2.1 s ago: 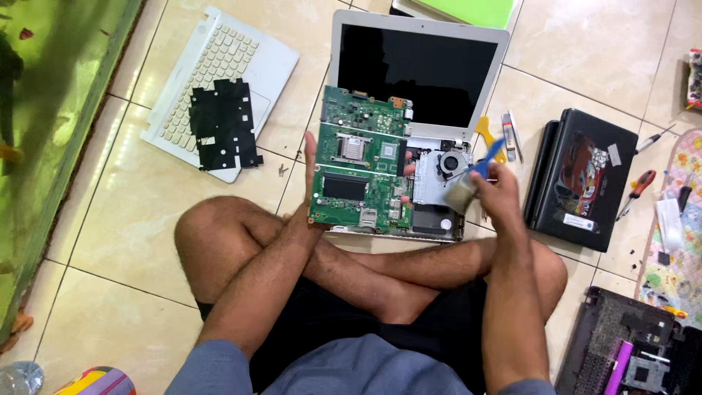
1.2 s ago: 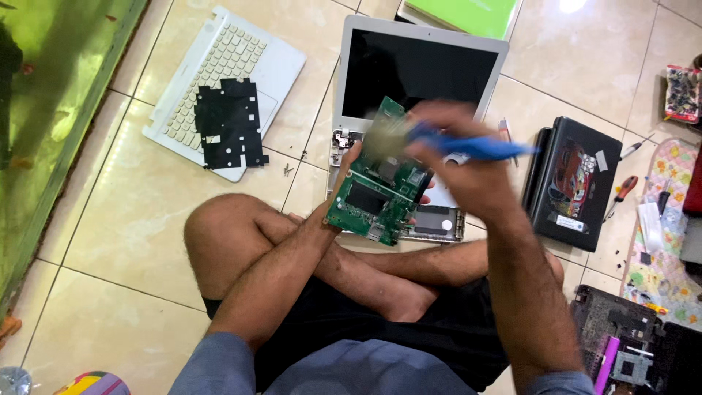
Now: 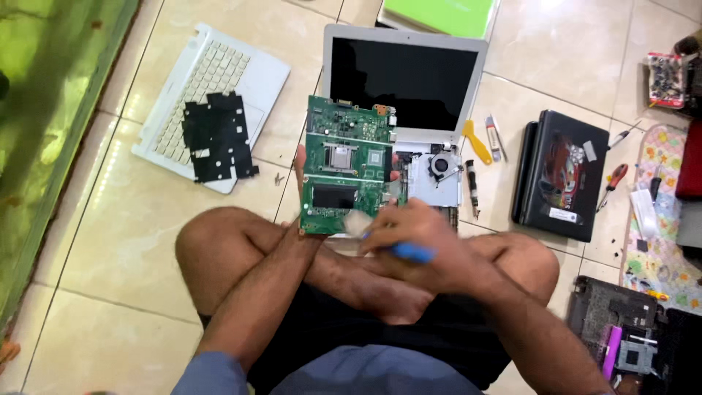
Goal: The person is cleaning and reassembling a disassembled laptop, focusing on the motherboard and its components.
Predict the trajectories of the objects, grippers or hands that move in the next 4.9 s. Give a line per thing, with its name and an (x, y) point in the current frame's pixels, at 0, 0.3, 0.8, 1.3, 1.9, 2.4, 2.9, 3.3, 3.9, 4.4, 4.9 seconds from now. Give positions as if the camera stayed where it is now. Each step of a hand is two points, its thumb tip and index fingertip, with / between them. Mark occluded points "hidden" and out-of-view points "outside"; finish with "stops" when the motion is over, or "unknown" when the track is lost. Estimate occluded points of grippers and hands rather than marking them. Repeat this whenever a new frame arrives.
green laptop motherboard: (347, 167) (350, 170) (354, 166) (367, 176) (365, 180) (358, 174) (358, 170) (390, 175) (376, 185) (378, 193) (372, 180)
blue-handled paintbrush: (391, 242) (363, 254) (381, 239) (421, 159) (384, 191) (468, 147) (461, 209) (448, 213) (514, 177) (399, 165) (380, 213)
left hand: (335, 147)/(396, 162) (339, 146)/(397, 156) (340, 148)/(392, 152) (352, 158)/(395, 155) (353, 160)/(386, 151) (344, 166)/(372, 153) (344, 166)/(363, 146) (358, 159)/(326, 126) (339, 153)/(374, 151) (337, 158)/(358, 157) (336, 153)/(367, 148)
right hand: (365, 261)/(361, 257) (345, 259)/(337, 261) (363, 235)/(353, 237) (395, 152)/(387, 152) (370, 203)/(364, 203) (440, 138)/(435, 146) (439, 205)/(427, 205) (410, 217)/(415, 193) (541, 172)/(516, 148) (372, 170)/(369, 164) (348, 234)/(346, 228)

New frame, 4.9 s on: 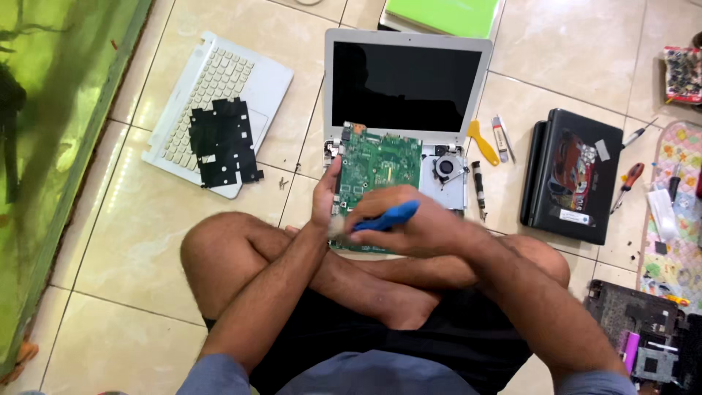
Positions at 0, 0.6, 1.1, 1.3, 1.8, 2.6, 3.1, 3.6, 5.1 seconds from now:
green laptop motherboard: (376, 184) (371, 179) (366, 176) (365, 172) (354, 162) (414, 163) (383, 187) (362, 171) (380, 197)
blue-handled paintbrush: (373, 223) (466, 150) (485, 182) (458, 193) (454, 207) (459, 195) stops
black and silver precision screwdriver: (479, 188) (479, 188) (479, 188) (479, 188) (479, 188) (479, 188) (479, 188) (479, 188) (432, 175)
left hand: (341, 158)/(372, 152) (330, 149)/(365, 142) (324, 143)/(357, 136) (317, 141)/(349, 134) (308, 140)/(337, 132) (369, 164)/(351, 130) (352, 173)/(361, 168) (340, 156)/(344, 154) (369, 190)/(348, 171)
right hand: (350, 240)/(348, 233) (440, 143)/(436, 130) (449, 166)/(453, 161) (438, 183)/(443, 172) (452, 200)/(476, 192) (426, 199)/(426, 184) (450, 196)/(448, 184) (492, 189)/(497, 173) (417, 191)/(432, 169)

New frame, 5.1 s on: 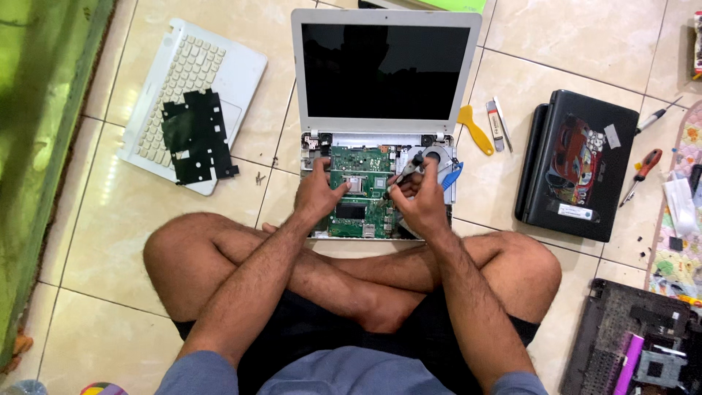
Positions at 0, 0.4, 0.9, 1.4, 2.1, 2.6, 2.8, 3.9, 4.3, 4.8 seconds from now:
black and silver precision screwdriver: (409, 169) (402, 163) (396, 165) (391, 166) (371, 169) (368, 168) (368, 168) (377, 173) (394, 183) (403, 185)
left hand: (348, 183)/(327, 163) (349, 185)/(327, 163) (350, 184)/(329, 165) (350, 183)/(329, 164) (353, 184)/(332, 166) (352, 185)/(332, 166) (352, 186)/(331, 165) (350, 187)/(330, 167) (363, 190)/(364, 178) (366, 184)/(366, 180)
right hand: (394, 186)/(410, 162) (394, 169)/(408, 150) (388, 169)/(400, 155) (381, 170)/(390, 159) (373, 174)/(370, 169) (376, 175)/(373, 170) (367, 176)/(369, 169) (374, 181)/(372, 168) (393, 190)/(396, 182) (403, 187)/(413, 181)

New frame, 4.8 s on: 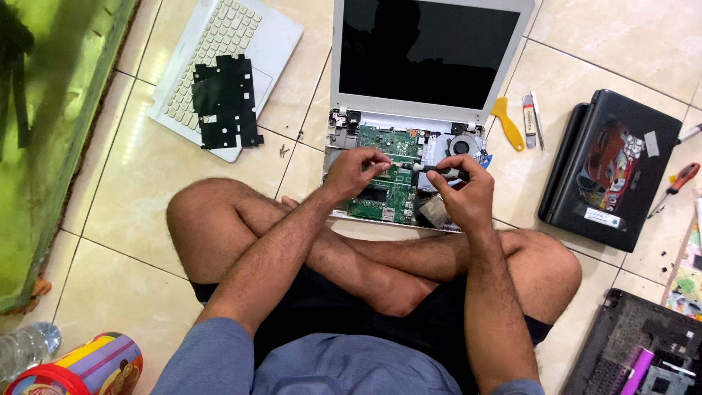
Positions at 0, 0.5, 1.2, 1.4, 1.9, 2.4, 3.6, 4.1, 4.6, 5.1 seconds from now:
black and silver precision screwdriver: (430, 169) (446, 167) (435, 163) (436, 163) (421, 178) (420, 181) (398, 176) (401, 173) (410, 179) (442, 170)
left hand: (390, 166)/(391, 162) (301, 81)/(299, 96) (298, 119)/(299, 114) (293, 107)/(296, 102) (352, 154)/(357, 145) (363, 172)/(355, 160) (365, 177)/(359, 163) (370, 176)/(366, 170) (382, 183)/(384, 177) (357, 138)/(351, 149)
right hand: (429, 171)/(440, 166) (440, 160)/(450, 160) (428, 159)/(437, 157) (427, 163)/(431, 157) (413, 175)/(419, 169) (412, 178)/(417, 175) (392, 177)/(397, 168) (401, 178)/(401, 171) (407, 183)/(408, 176) (442, 168)/(448, 164)

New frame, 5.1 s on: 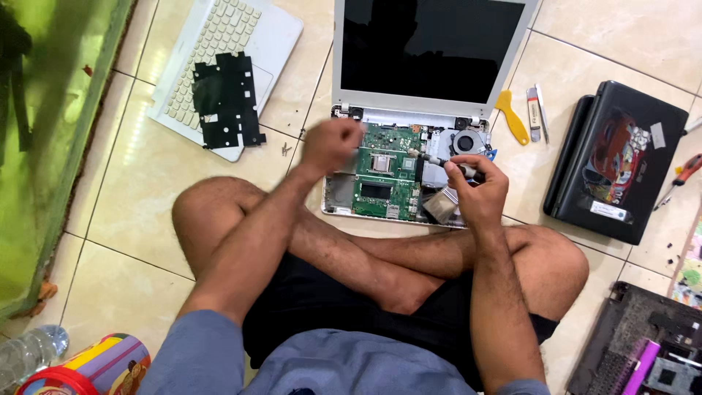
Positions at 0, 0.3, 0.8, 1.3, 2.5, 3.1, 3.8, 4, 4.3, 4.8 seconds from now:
black and silver precision screwdriver: (448, 165) (442, 161) (441, 162) (438, 158) (405, 177) (377, 162) (361, 165) stops
left hand: (360, 134)/(354, 144) (285, 83)/(288, 92) (295, 118)/(295, 116) (283, 102)/(287, 98) (356, 157)/(362, 149) (363, 166)/(360, 155) (368, 170)/(368, 167) (370, 179)/(366, 167) (370, 180)/(369, 173) (369, 180)/(370, 175)
right hand: (448, 162)/(453, 159) (436, 155)/(441, 152) (435, 156)/(441, 153) (439, 154)/(442, 151) (396, 171)/(402, 166) (377, 176)/(373, 175) (367, 171)/(362, 158) (362, 177)/(363, 159) (379, 169)/(371, 162) (376, 172)/(371, 165)

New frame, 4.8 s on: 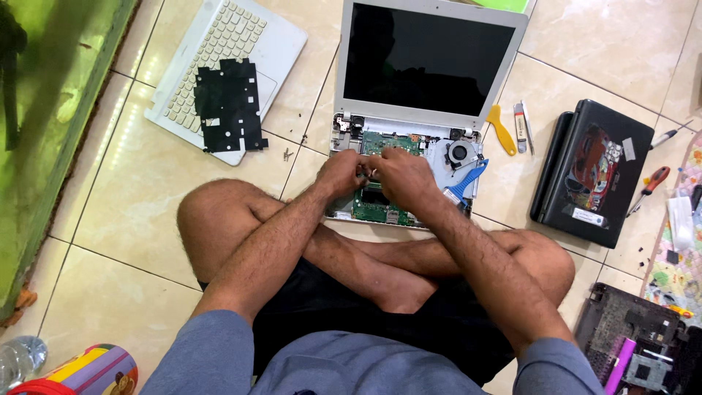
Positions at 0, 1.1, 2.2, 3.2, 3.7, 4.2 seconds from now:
black and silver precision screwdriver: (366, 169) (436, 169) (404, 164) (367, 153) (369, 152) (372, 157)
left hand: (367, 183)/(368, 179) (297, 124)/(298, 122) (357, 164)/(358, 158) (365, 173)/(361, 167) (367, 171)/(364, 162) (369, 169)/(370, 164)
right hand: (377, 174)/(373, 168) (426, 165)/(430, 163) (398, 161)/(398, 160) (384, 158)/(378, 153) (378, 156)/(373, 145) (380, 158)/(375, 154)

